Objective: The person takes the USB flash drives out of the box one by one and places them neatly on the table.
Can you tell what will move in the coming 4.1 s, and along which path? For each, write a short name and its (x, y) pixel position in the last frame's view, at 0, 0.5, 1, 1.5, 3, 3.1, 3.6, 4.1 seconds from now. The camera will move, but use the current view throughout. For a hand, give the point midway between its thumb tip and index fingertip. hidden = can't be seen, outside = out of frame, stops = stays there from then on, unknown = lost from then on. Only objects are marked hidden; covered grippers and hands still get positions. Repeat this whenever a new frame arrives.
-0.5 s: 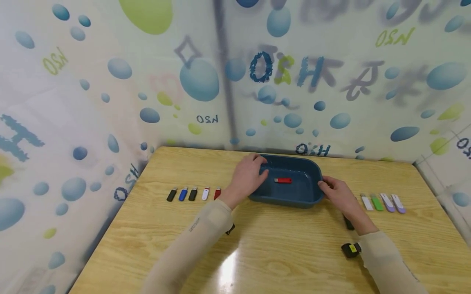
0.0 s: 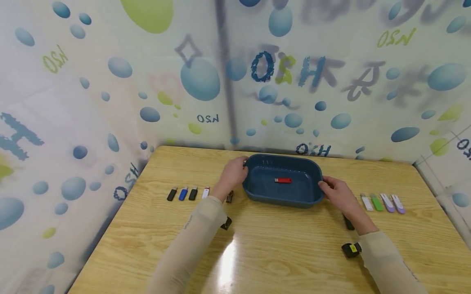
red USB flash drive: (283, 180) (283, 180) (283, 180) (281, 181) (305, 173) (308, 173) (328, 187) (371, 216)
right hand: (315, 179) (311, 162) (278, 177) (275, 181) (298, 175) (301, 175) (320, 185) (363, 206)

